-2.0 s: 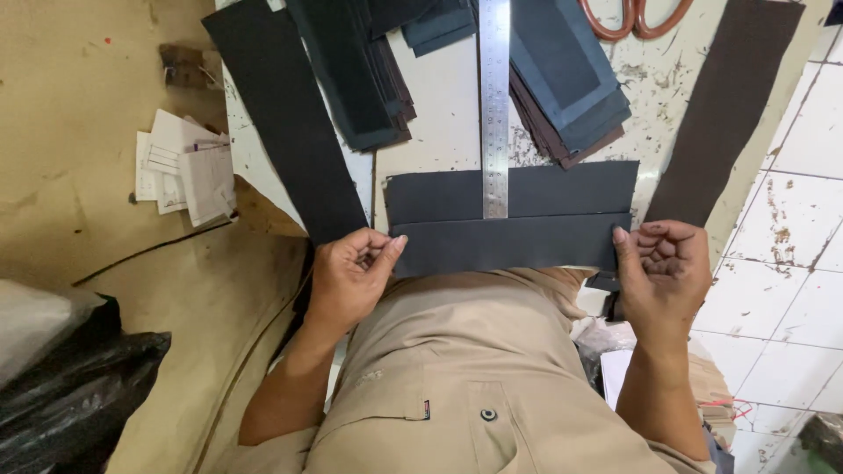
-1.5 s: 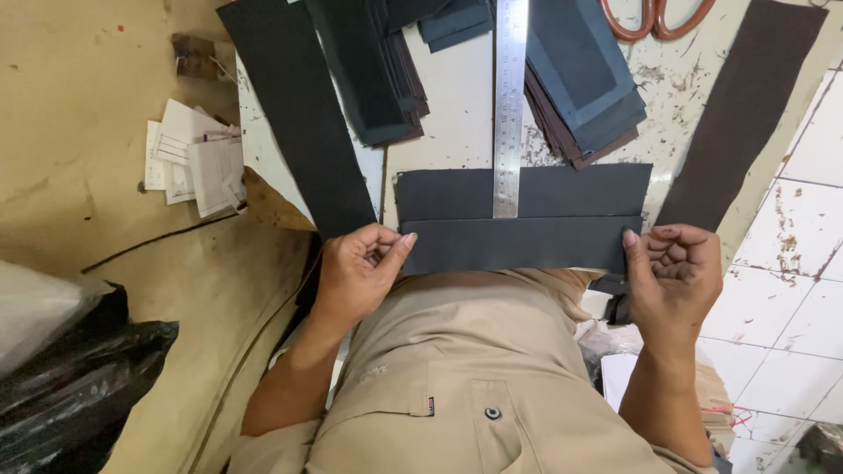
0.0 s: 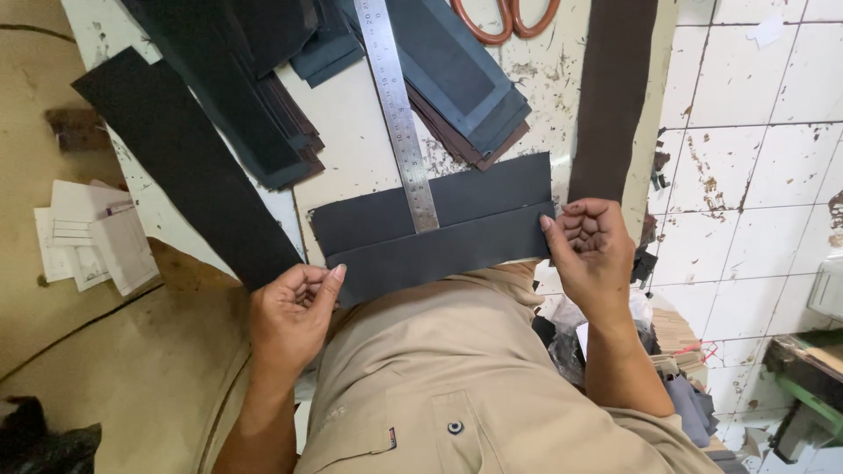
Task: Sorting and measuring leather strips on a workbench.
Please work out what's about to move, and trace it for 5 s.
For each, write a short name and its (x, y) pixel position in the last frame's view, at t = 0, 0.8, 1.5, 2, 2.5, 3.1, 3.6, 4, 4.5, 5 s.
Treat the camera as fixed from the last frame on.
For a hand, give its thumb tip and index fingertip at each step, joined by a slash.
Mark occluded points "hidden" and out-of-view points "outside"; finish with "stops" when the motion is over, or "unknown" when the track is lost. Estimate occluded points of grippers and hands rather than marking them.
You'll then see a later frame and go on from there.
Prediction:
right hand: (548, 220)/(571, 209) (550, 216)/(567, 200) (545, 218)/(549, 194) (542, 221)/(549, 195) (545, 219)/(550, 194) (548, 220)/(555, 192) (550, 219)/(558, 192) (548, 219)/(556, 192) (546, 218)/(553, 193) (545, 220)/(563, 187)

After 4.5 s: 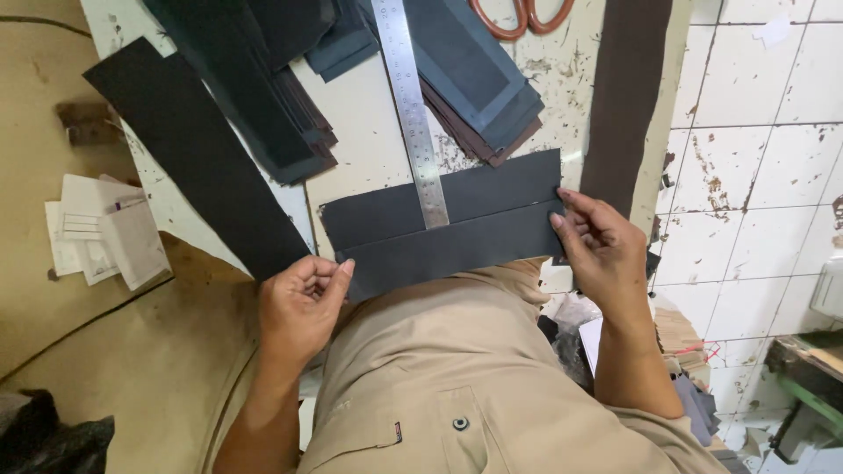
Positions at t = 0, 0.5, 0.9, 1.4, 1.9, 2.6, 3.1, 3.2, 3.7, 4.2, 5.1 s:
steel ruler: (408, 100) (408, 100) (408, 100) (408, 100) (408, 100) (408, 100) (417, 79) (426, 118) (709, 197) (561, 250) (519, 257)
dark leather strip with blue-edged underside: (450, 249) (448, 250) (451, 251) (464, 244) (452, 241) (451, 247) (457, 239) (455, 245) (452, 188) (455, 158) (448, 154)
black leather strip: (445, 198) (444, 197) (448, 197) (457, 195) (448, 195) (428, 202) (440, 195) (441, 203) (400, 185) (397, 159) (390, 155)
left hand: (345, 267)/(345, 278) (346, 267)/(345, 278) (347, 267)/(344, 278) (351, 266)/(331, 289) (426, 279)/(438, 251) (416, 262)/(394, 231) (426, 220)/(408, 183) (422, 225)/(413, 206) (368, 223)/(367, 226) (365, 258)/(355, 244) (374, 292)/(363, 268)
right hand: (556, 216)/(564, 191) (555, 218)/(574, 185) (555, 218)/(585, 187) (557, 215)/(573, 197) (448, 262)/(442, 231) (435, 182)/(447, 141) (425, 127)/(414, 102) (459, 151)/(430, 132) (835, 219)/(823, 155) (522, 237)/(533, 237) (482, 240)/(492, 240)

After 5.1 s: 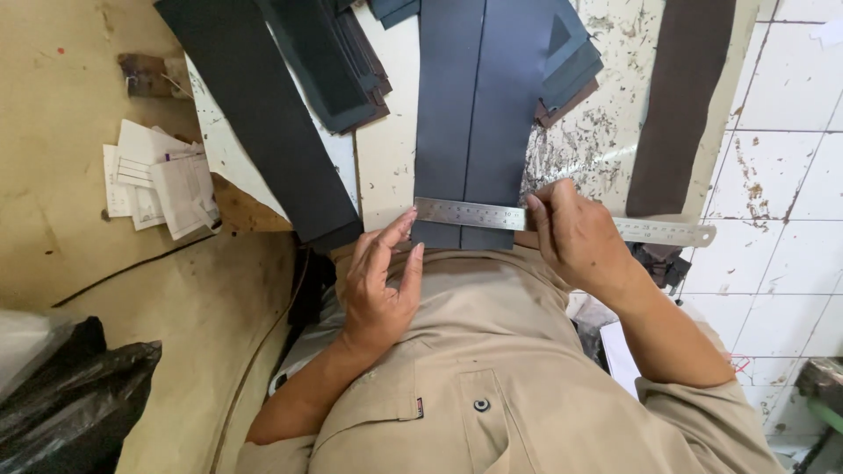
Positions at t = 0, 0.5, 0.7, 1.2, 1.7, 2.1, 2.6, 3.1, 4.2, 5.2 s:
steel ruler: (566, 222) (567, 222) (572, 213) (573, 208) (574, 210) (634, 116) (607, 88) (607, 89) (636, 61) (657, 85)
dark leather strip with blue-edged underside: (503, 112) (503, 112) (503, 112) (503, 112) (503, 107) (498, 167) (499, 170) (499, 170) (499, 170) (494, 176)
black leather strip: (444, 108) (444, 108) (444, 108) (444, 108) (447, 107) (440, 168) (445, 169) (445, 169) (445, 169) (437, 186)
left hand: (419, 244)/(412, 218) (425, 243)/(424, 217) (423, 241)/(425, 220) (428, 243)/(427, 220) (460, 257)/(465, 239) (464, 295)/(451, 252) (453, 152)/(429, 104) (459, 150)/(433, 107) (454, 150)/(430, 103) (454, 101)/(421, 44)
right hand: (528, 205)/(538, 206) (532, 209)/(546, 208) (552, 200)/(577, 200) (553, 199)/(579, 196) (554, 197)/(579, 195) (619, 98)/(637, 105) (582, 71)/(609, 77) (584, 74)/(604, 75) (624, 51)/(638, 55) (497, 72)/(513, 25)

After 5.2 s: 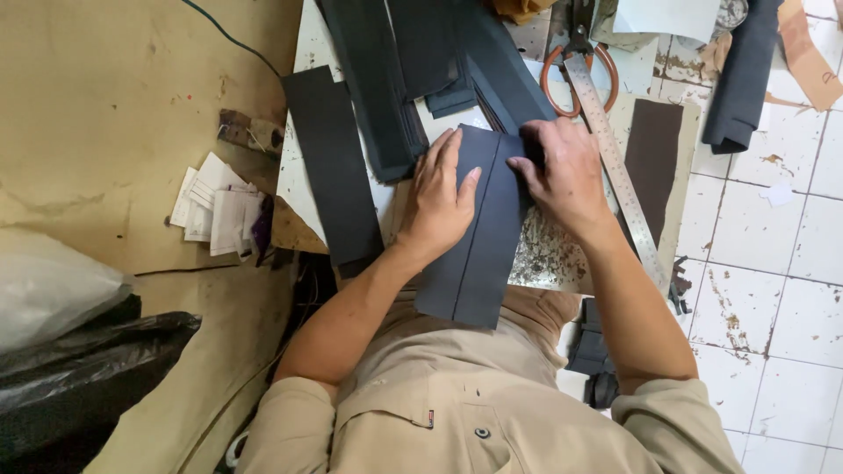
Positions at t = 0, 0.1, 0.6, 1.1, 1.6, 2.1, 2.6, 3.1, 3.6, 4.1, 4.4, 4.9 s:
dark leather strip with blue-edged underside: (501, 230) (500, 229) (546, 292) (601, 102) (478, 67) (469, 60) (451, 33) (534, 102) (539, 117) (537, 122) (544, 139) (504, 28)
black leather strip: (457, 226) (457, 225) (444, 214) (319, 234) (424, 243) (399, 161) (321, 165) (311, 160) (277, 162) (320, 162) (387, 156) (362, 155)
left hand: (477, 171)/(459, 130) (480, 162)/(459, 120) (434, 121)/(435, 137) (273, 166)/(268, 160) (563, 214)/(553, 196) (375, 151)/(379, 148) (294, 149)/(283, 135) (284, 138)/(269, 120) (254, 149)/(236, 126) (293, 153)/(274, 124) (365, 152)/(349, 122) (343, 155)/(325, 127)
right hand: (509, 160)/(523, 130) (512, 161)/(520, 143) (604, 306)/(586, 304) (683, 104)/(723, 86) (550, 232)/(548, 234) (504, 97)/(510, 56) (512, 59)/(519, 59) (577, 104)/(570, 85) (580, 127)/(573, 107) (579, 133)/(573, 109) (583, 135)/(574, 102) (565, 16)/outside

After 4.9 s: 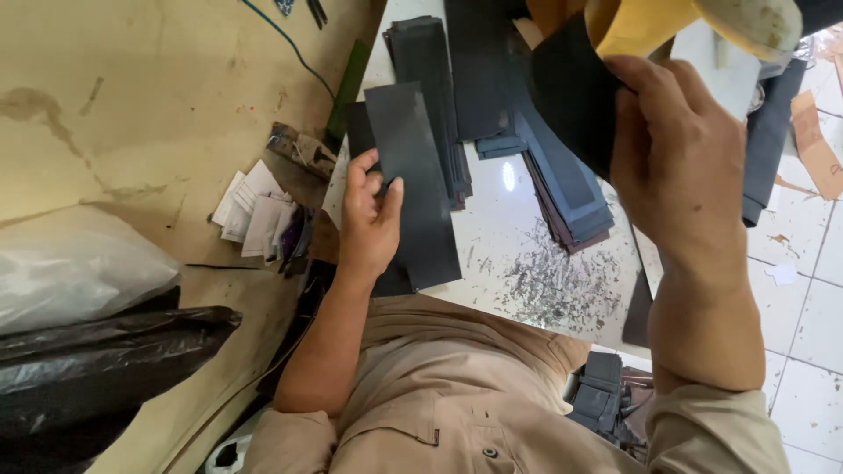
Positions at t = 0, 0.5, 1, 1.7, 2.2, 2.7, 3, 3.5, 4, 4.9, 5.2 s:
dark leather strip with blue-edged underside: (580, 99) (585, 160) (585, 160) (585, 160) (585, 160) (585, 160) (585, 160) (585, 160) (576, 158) (494, 254) (484, 247)
black leather strip: (415, 184) (421, 177) (426, 210) (412, 209) (370, 192) (375, 192) stops
stack of blue and brown leather strips: (560, 178) (560, 178) (560, 178) (560, 178) (560, 178) (560, 178) (560, 178) (560, 178) (560, 178) (560, 178) (534, 140)
small stack of dark leather strips: (481, 72) (482, 72) (486, 135) (485, 103) (484, 91) (488, 88) (489, 76) (523, 79) (483, 180) (484, 212) (458, 224)
left hand: (398, 182)/(383, 154) (405, 174)/(389, 145) (411, 208)/(397, 180) (402, 208)/(398, 194) (384, 184)/(361, 153) (367, 183)/(354, 160) (370, 195)/(334, 159) (438, 191)/(433, 156) (497, 181)/(478, 140) (477, 222)/(488, 203) (494, 242)/(476, 194)
right hand: (633, 96)/(616, 65) (510, 143)/(511, 121) (520, 224)/(510, 217) (464, 291)/(466, 264) (518, 166)/(506, 160) (483, 235)/(484, 219) (501, 151)/(494, 125) (571, 122)/(550, 97) (569, 226)/(584, 197) (524, 267)/(516, 263) (534, 192)/(568, 145)

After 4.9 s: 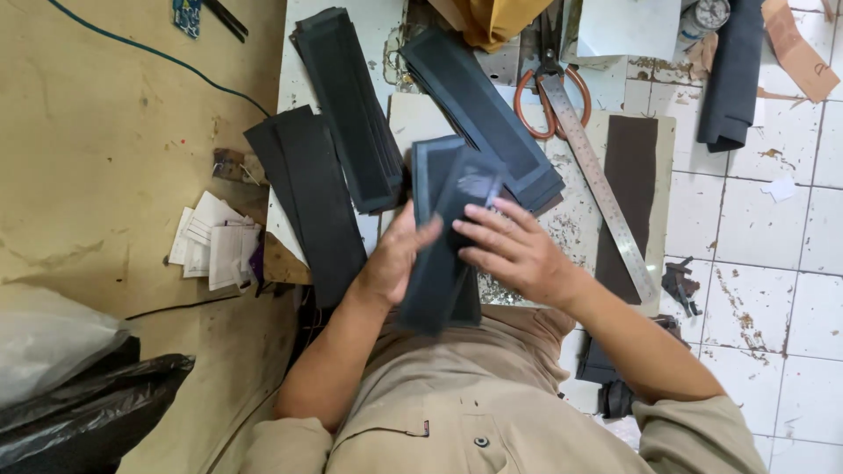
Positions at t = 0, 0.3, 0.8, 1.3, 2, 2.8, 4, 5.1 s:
dark leather strip with blue-edged underside: (450, 240) (440, 234) (459, 226) stops
stack of blue and brown leather strips: (482, 118) (460, 116) (462, 127) (443, 153) (274, 212) (307, 204) (303, 185) (303, 185)
small stack of dark leather strips: (435, 198) (408, 215) (439, 227) stops
small dark leather scrap: hidden hidden hidden hidden (476, 199) (492, 190) (563, 442) hidden
left hand: (424, 211)/(435, 188) (443, 229)/(416, 182) (462, 219)/(412, 182) (440, 236)/(419, 184) (287, 239)/(259, 202) (300, 209)/(247, 183) (403, 202)/(392, 149) (368, 187)/(373, 138)
right hand: (472, 250)/(462, 248) (475, 169)/(499, 112) (471, 159)/(496, 103) (464, 125)/(483, 63) (373, 255)/(349, 218) (510, 213)/(506, 190) (563, 455)/(565, 453) (486, 240)/(470, 221)

